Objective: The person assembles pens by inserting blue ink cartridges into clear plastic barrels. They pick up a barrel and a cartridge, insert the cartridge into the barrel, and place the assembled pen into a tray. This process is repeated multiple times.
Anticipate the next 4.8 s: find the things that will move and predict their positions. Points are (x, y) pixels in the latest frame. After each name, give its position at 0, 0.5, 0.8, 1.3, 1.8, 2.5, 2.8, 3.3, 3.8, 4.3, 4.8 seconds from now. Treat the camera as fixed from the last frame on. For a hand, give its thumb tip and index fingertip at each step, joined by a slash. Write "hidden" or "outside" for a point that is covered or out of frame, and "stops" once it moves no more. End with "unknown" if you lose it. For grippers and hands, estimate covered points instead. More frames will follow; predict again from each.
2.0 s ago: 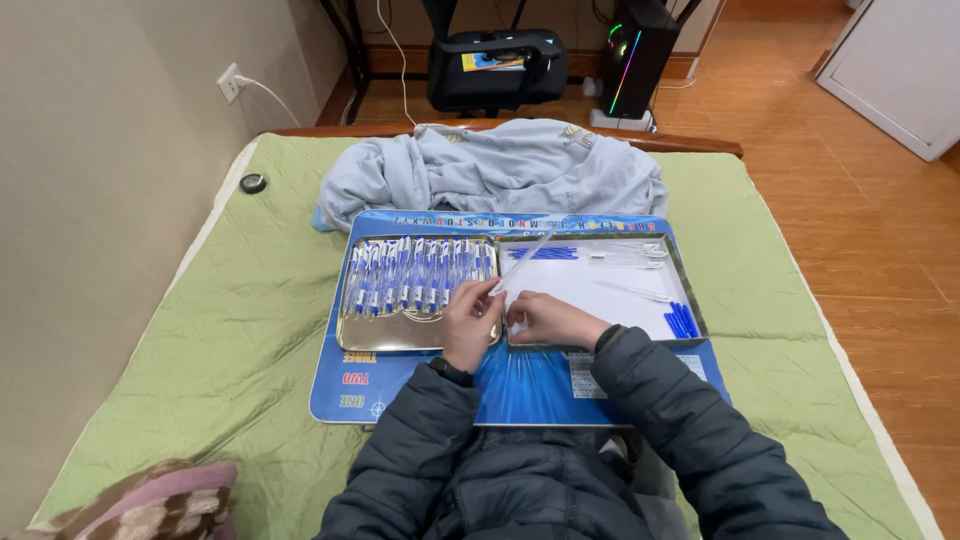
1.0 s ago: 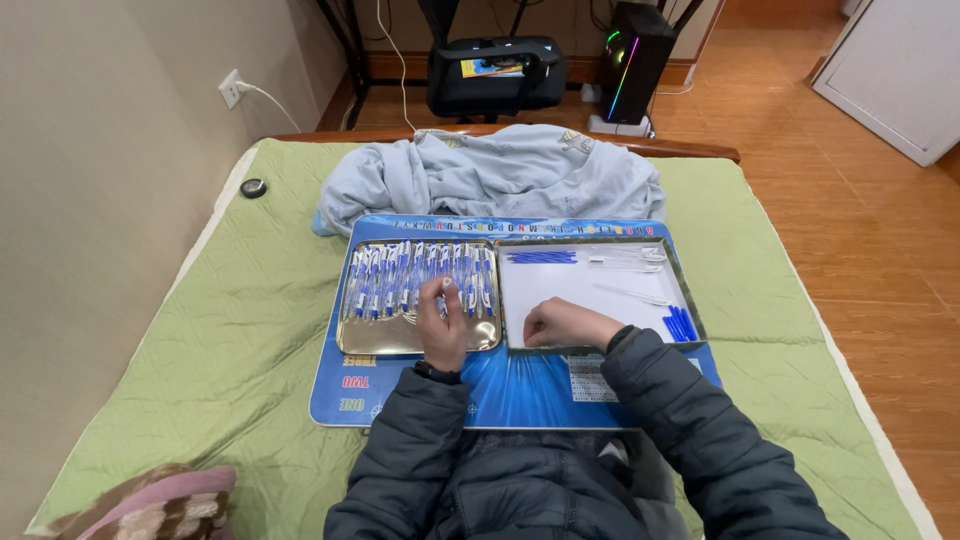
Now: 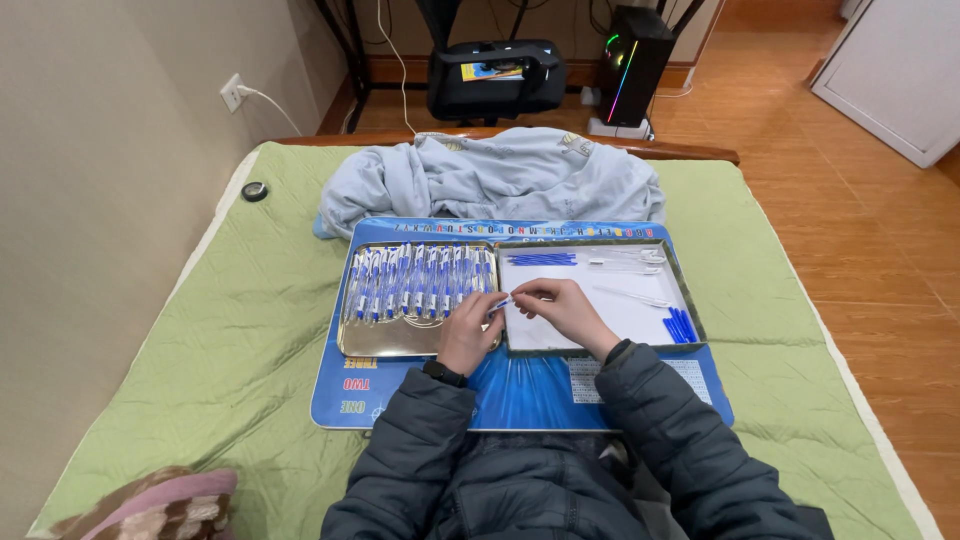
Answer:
blue ink cartridge: hidden hidden hidden (544, 276) (534, 300) (521, 300) (522, 295) (524, 306) hidden hidden hidden
left hand: (500, 314)/(507, 297) (504, 308)/(505, 296) (492, 298)/(492, 282) (499, 300)/(498, 286) (499, 302)/(499, 287) (507, 308)/(506, 299) (505, 307)/(503, 300) (516, 316)/(517, 305) (498, 303)/(487, 276) (504, 305)/(500, 285) (509, 309)/(510, 297)
right hand: (518, 299)/(512, 291) (517, 302)/(510, 288) (543, 254)/(541, 256) (539, 281)/(538, 271) (550, 304)/(551, 301) (534, 297)/(529, 295) (537, 296)/(533, 291) (532, 306)/(525, 300) (631, 291)/(644, 284) (652, 316)/(656, 309) (614, 295)/(617, 291)

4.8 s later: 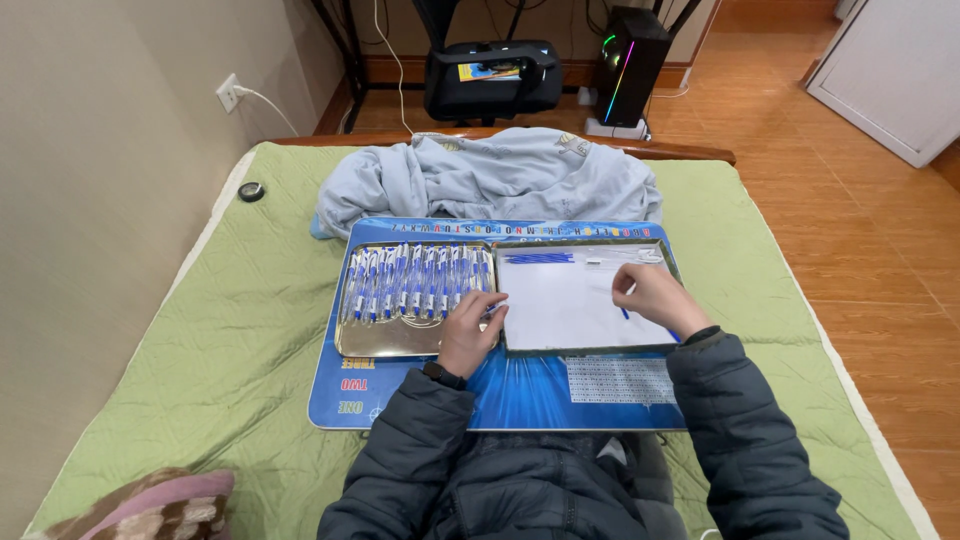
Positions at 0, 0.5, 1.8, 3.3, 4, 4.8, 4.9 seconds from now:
clear plastic pen barrel: (489, 312) (510, 316) (508, 320) (511, 305) (518, 319) stops
blue pen plunger: (624, 310) (537, 300) (527, 311) (528, 297) (542, 318) stops
left hand: (508, 310)/(509, 298) (524, 315)/(529, 303) (526, 319)/(526, 309) (514, 307)/(518, 296) (528, 323)/(526, 316) stops
right hand: (613, 296)/(616, 292) (550, 290)/(545, 279) (532, 314)/(528, 303) (561, 295)/(534, 292) (549, 309)/(528, 311) (552, 299)/(525, 304) (547, 307)/(526, 309)

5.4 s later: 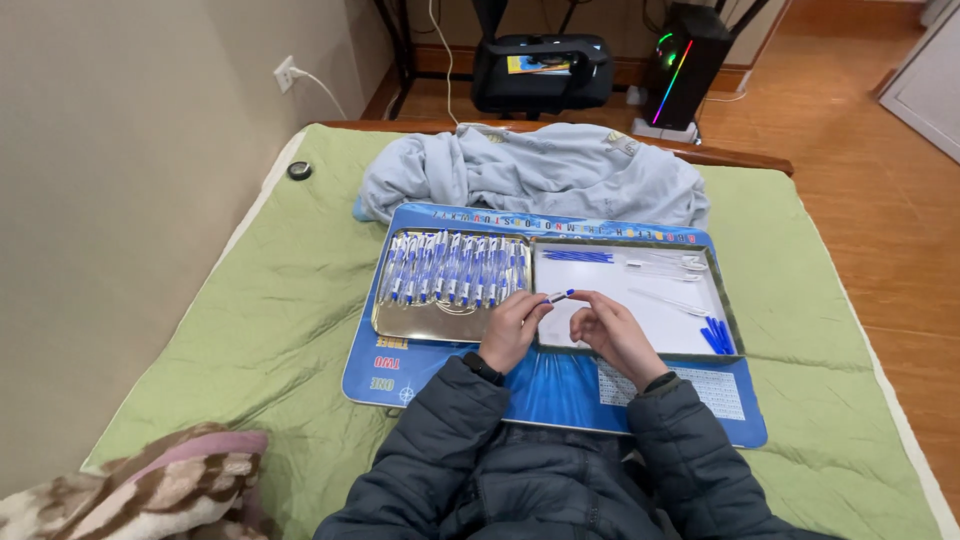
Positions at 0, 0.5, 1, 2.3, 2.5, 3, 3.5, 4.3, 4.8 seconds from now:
clear plastic pen barrel: (547, 301) (432, 238) hidden hidden hidden hidden hidden hidden hidden
blue pen plunger: (569, 293) (442, 215) hidden hidden hidden hidden hidden hidden hidden
clear plastic pen barrel: (667, 301) (667, 301) (667, 301) (648, 284) (646, 281) (565, 278) (499, 272) (534, 289) (536, 295)
left hand: (551, 306)/(551, 300) (439, 242)/(428, 227) (452, 252)/(457, 250) (556, 309)/(562, 310) (560, 311)/(565, 311) (553, 292)/(551, 280) (511, 270)/(505, 261) (541, 296)/(541, 283) (540, 300)/(546, 290)
right hand: (592, 298)/(568, 294) (587, 303)/(567, 297) (585, 308)/(566, 306) (661, 301)/(665, 300) (651, 292)/(653, 289) (583, 285)/(579, 272) (550, 345)/(547, 326) (560, 329)/(563, 325) (559, 297)/(553, 290)

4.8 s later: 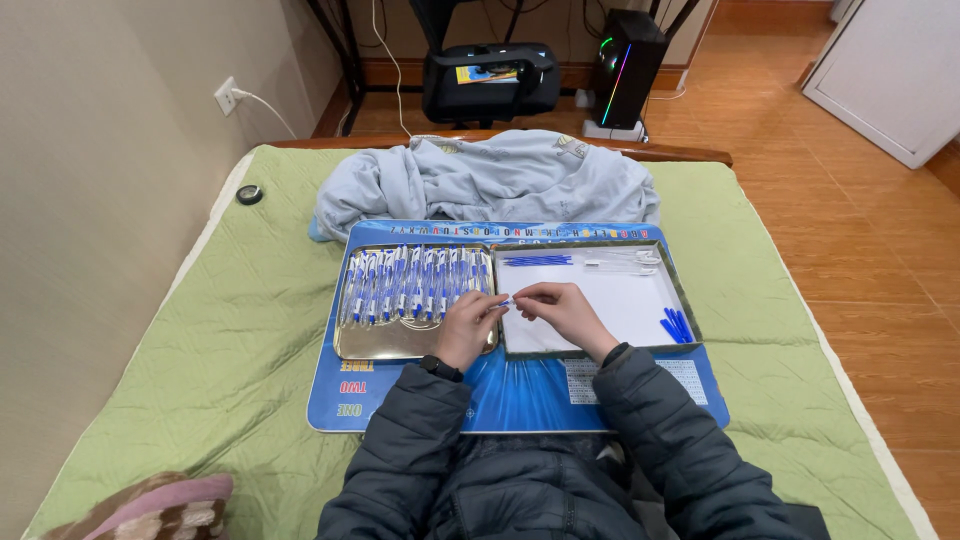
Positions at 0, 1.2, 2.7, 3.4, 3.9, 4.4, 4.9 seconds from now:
blue ink cartridge: hidden hidden (534, 278) (542, 275) (518, 295) (526, 293) (531, 296)
left hand: (503, 309)/(507, 298) (497, 299)/(495, 288) (499, 299)/(494, 289) (488, 297)/(494, 274) (491, 296)/(488, 290) (499, 300)/(497, 295) (508, 316)/(511, 304)
right hand: (520, 304)/(513, 298) (608, 288)/(615, 287) (566, 284)/(565, 274) (568, 304)/(564, 295) (544, 301)/(537, 300) (557, 291)/(552, 292) (552, 291)/(545, 286)

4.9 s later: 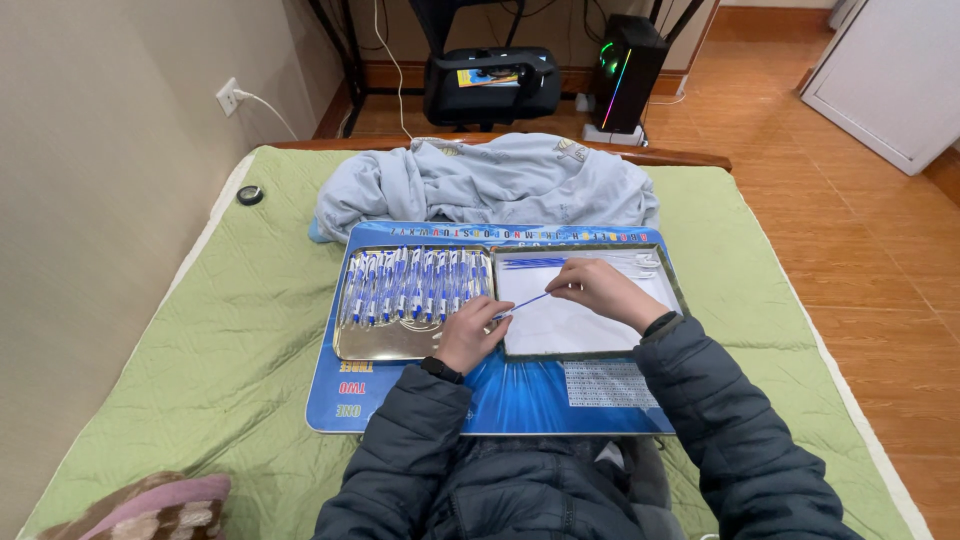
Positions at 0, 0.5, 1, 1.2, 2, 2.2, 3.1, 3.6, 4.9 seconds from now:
left hand: (510, 318)/(512, 307) (500, 307)/(499, 286) (501, 306)/(502, 295) (500, 306)/(503, 296) (503, 308)/(506, 297) (503, 309)/(506, 297) (526, 314)/(531, 308) stops
right hand: (554, 294)/(546, 289) (627, 267)/(629, 266) (655, 324)/(656, 310) (657, 327)/(660, 317) (655, 324)/(661, 321) (659, 324)/(662, 322) (549, 302)/(543, 289) (544, 307)/(537, 297) (539, 317)/(532, 306)

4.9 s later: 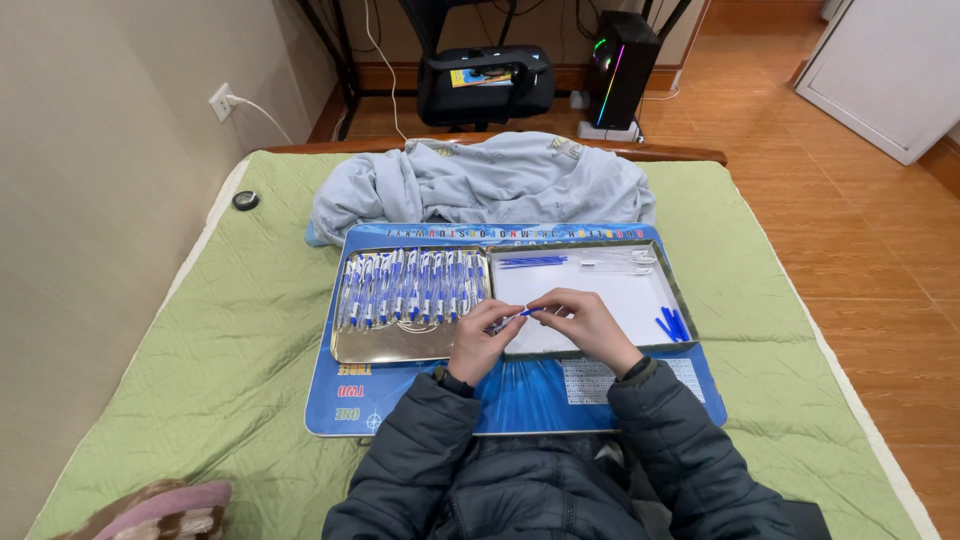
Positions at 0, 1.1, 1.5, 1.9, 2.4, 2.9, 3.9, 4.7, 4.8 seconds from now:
clear plastic pen barrel: (507, 320) (513, 324) (514, 324) (515, 319) (519, 319) (523, 326) (523, 313) (327, 247) (300, 244)
blue pen plunger: (531, 310) (532, 321) (533, 319) (534, 316) (540, 314) (545, 325) (545, 312) (327, 224) (292, 222)
left hand: (524, 319)/(525, 309) (533, 330)/(532, 312) (534, 332)/(531, 310) (517, 324)/(524, 314) (520, 326)/(525, 318) (524, 330)/(529, 324) (524, 318)/(523, 311) (331, 254)/(331, 246) (309, 253)/(305, 246)
right hand: (533, 316)/(526, 305) (532, 329)/(524, 323) (536, 326)/(529, 317) (547, 318)/(540, 309) (548, 318)/(536, 308) (549, 321)/(543, 319) (556, 304)/(540, 305) (546, 304)/(532, 312) (543, 306)/(529, 314)

